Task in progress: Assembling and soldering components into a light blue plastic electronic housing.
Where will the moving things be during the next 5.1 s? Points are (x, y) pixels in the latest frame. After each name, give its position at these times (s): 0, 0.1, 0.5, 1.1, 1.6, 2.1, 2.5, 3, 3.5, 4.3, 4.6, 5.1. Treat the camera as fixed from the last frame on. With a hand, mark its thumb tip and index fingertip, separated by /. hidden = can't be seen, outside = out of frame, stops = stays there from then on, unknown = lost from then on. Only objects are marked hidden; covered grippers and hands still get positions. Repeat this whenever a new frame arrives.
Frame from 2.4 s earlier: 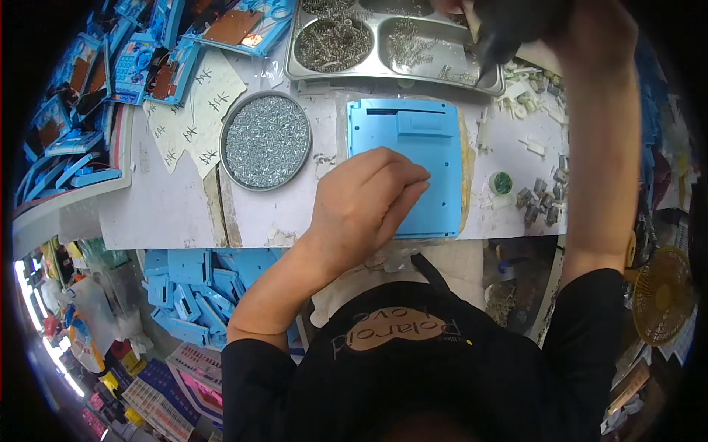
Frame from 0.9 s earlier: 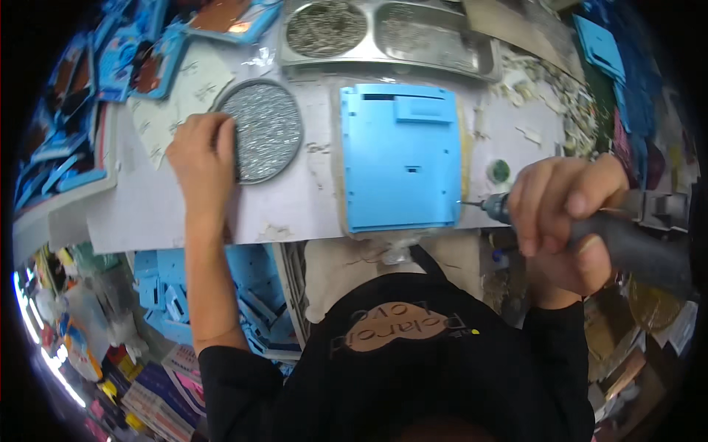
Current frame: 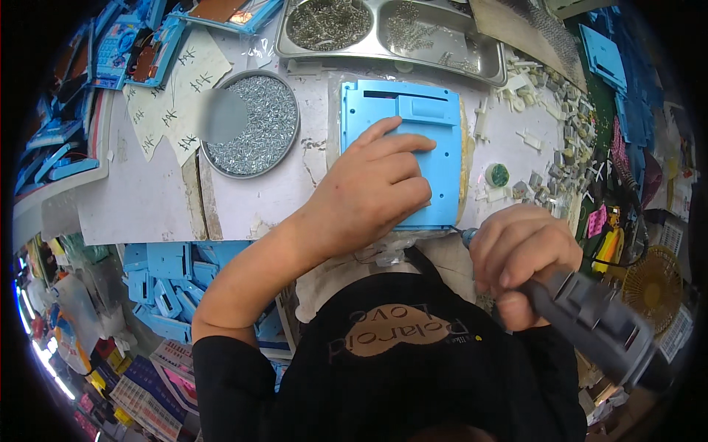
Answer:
dark grey electric screwdriver: (575, 315) (564, 326) (591, 278) (608, 201) (581, 63) (639, 181) (645, 216) outside outside (435, 27) (427, 126) (428, 193)
left hand: (421, 202)/(419, 197) (419, 202)/(416, 197) (423, 198)/(419, 194) (425, 202)/(421, 197) (423, 201)/(420, 196) (414, 196)/(416, 185) (407, 207)/(408, 195) (332, 185)/(318, 182) (388, 191)/(375, 184) (365, 174)/(359, 166) (357, 181)/(350, 174) (259, 133)/(253, 124)
right hand: (485, 302)/(507, 279) (479, 305)/(498, 287) (500, 288)/(521, 261) (487, 188)/(513, 183) (508, 56)/(512, 64) (645, 274)/(636, 198) (624, 334)/(621, 245) outside (320, 16)/(351, 27) (501, 58)/(379, 19) (452, 218)/(376, 121) (298, 235)/(341, 180)

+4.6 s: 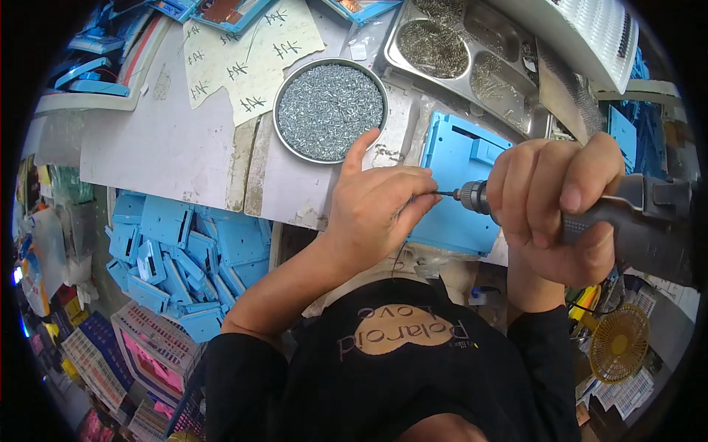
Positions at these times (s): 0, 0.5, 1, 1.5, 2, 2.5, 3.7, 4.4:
dark grey electric screwdriver: (608, 215) (580, 228) (595, 237) (599, 270) (541, 333) (627, 265) (612, 215) (624, 163)
closed light blue plastic housing: (462, 183) (462, 183) (462, 183) (462, 183) (462, 183) (461, 185) (187, 220) hidden
left hand: (426, 198)/(429, 191) (336, 122)/(334, 111) (373, 148)/(356, 140) (406, 231)/(416, 221) (399, 248)/(441, 210) (464, 219)/(490, 197) (169, 250)/(145, 247) outside
right hand: (614, 247)/(576, 195) (484, 237)/(487, 204) (512, 264)/(511, 217) (559, 322)/(544, 258) (425, 307)/(452, 282) (628, 262)/(625, 227) (651, 254)/(652, 245) (620, 185)/(627, 121)

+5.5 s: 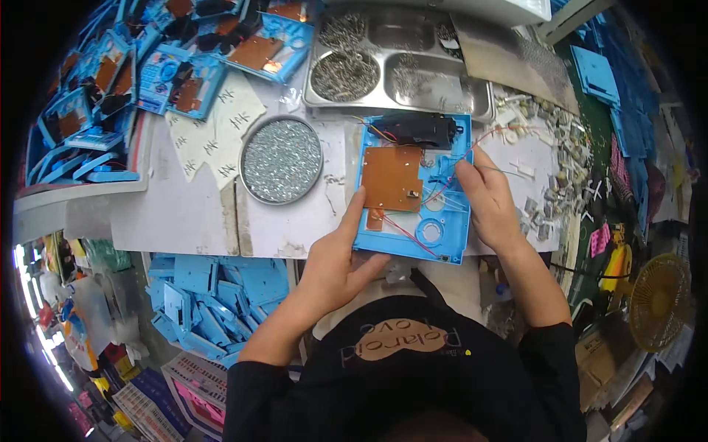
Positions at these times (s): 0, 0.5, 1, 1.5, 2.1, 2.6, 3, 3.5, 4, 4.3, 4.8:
white plastic latch: hidden hidden hidden hidden hidden hidden hidden (477, 151) (536, 179) (527, 194) (527, 183)
left hand: (375, 252)/(354, 187) (385, 251)/(377, 194) (405, 281)/(411, 273) (366, 288)/(364, 283) (364, 263)/(364, 251) (362, 262)/(361, 251) (364, 260)/(365, 248) (360, 266)/(365, 251) (439, 92)/(431, 85) (428, 71)/(417, 68) (453, 126)/(449, 113)
right hand: (457, 161)/(440, 142) (442, 192)/(443, 173) (429, 261)/(421, 234) (380, 261)/(377, 235) (544, 14)/(543, 7) outside (440, 229)/(436, 220) (487, 166)/(479, 156) (525, 183)/(526, 173) (517, 198)/(523, 185) (519, 196)/(527, 173)

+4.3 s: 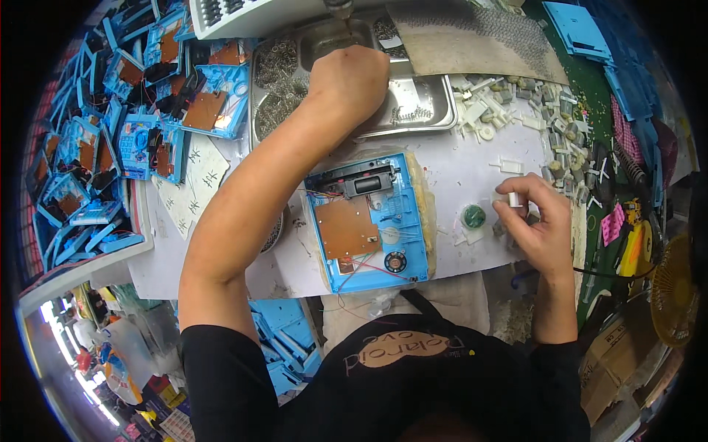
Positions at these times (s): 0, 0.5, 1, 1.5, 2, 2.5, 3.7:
white plastic latch: (510, 200) (503, 196) (416, 263) (497, 210) (475, 217) (394, 239) hidden
left hand: (378, 78)/(367, 77) (398, 148)/(392, 134) (374, 262)/(371, 248) (402, 249)/(405, 235) (402, 240)/(399, 235) (370, 236)/(364, 233) (445, 230)/(429, 207)
right hand: (500, 206)/(504, 191) (494, 211)/(500, 182) (434, 269)/(423, 244) (514, 215)/(488, 196) (487, 228)/(482, 202) (426, 245)/(415, 229) (460, 227)/(458, 200)

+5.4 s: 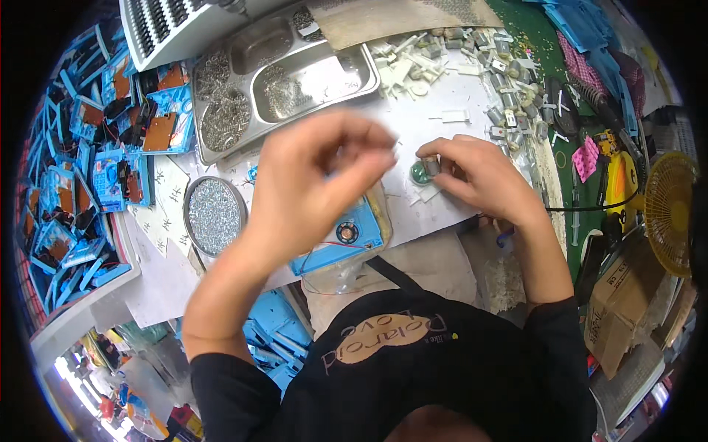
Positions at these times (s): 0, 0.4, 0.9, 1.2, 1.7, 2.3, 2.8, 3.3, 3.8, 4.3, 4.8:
small silver motor: (430, 167) (433, 162) (371, 217) (373, 220) (367, 244) (372, 227) (374, 171) (351, 172) (348, 171) hidden hidden
left hand: (387, 157)/(386, 142) (363, 239)/(359, 218) (371, 245)/(355, 217) (362, 242)/(349, 224) (353, 247)/(346, 242) (355, 249)/(334, 234) (346, 232)/(343, 212) (282, 186)/(266, 171) (305, 221)/(302, 206) (293, 214)/(286, 202) (293, 217)/(279, 196)
right hand: (444, 177)/(427, 155) (434, 182)/(419, 149) (379, 239)/(358, 201) (378, 237)/(362, 206) (384, 249)/(361, 237) (393, 230)/(374, 218) (373, 185)/(366, 158) (358, 181)/(350, 162) (358, 177)/(349, 158) (309, 189)/(301, 180) (331, 174)/(325, 167)

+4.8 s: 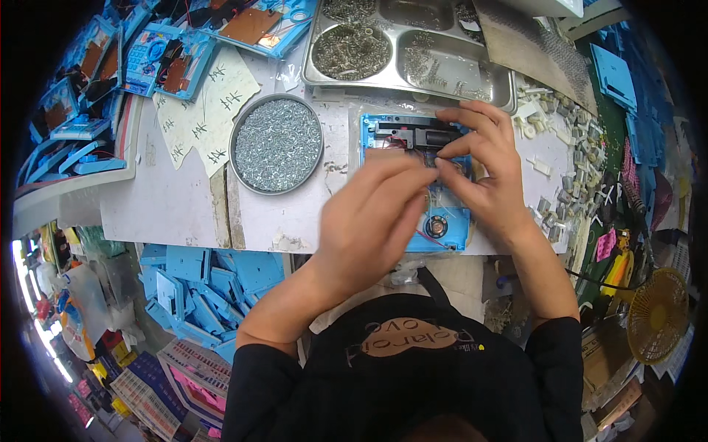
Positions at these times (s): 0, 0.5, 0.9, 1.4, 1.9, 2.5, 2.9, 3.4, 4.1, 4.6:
black-handled soldering iron: hidden hidden hidden (637, 221) (541, 234) (518, 227) (516, 226) (518, 226) (499, 237) (530, 236)
left hand: (410, 189)/(423, 162) (433, 162)/(438, 150) (436, 169)/(439, 159) (440, 178)/(443, 170) (440, 171)/(443, 164) stops
right hand: (447, 165)/(451, 157) (451, 166)/(460, 158) (611, 222)/(618, 214) (652, 248)/(648, 229) (539, 249)/(548, 229) (509, 235)/(518, 217) (507, 234)/(518, 217) (511, 233)/(522, 215) (490, 241)/(502, 229) (518, 241)/(535, 228)

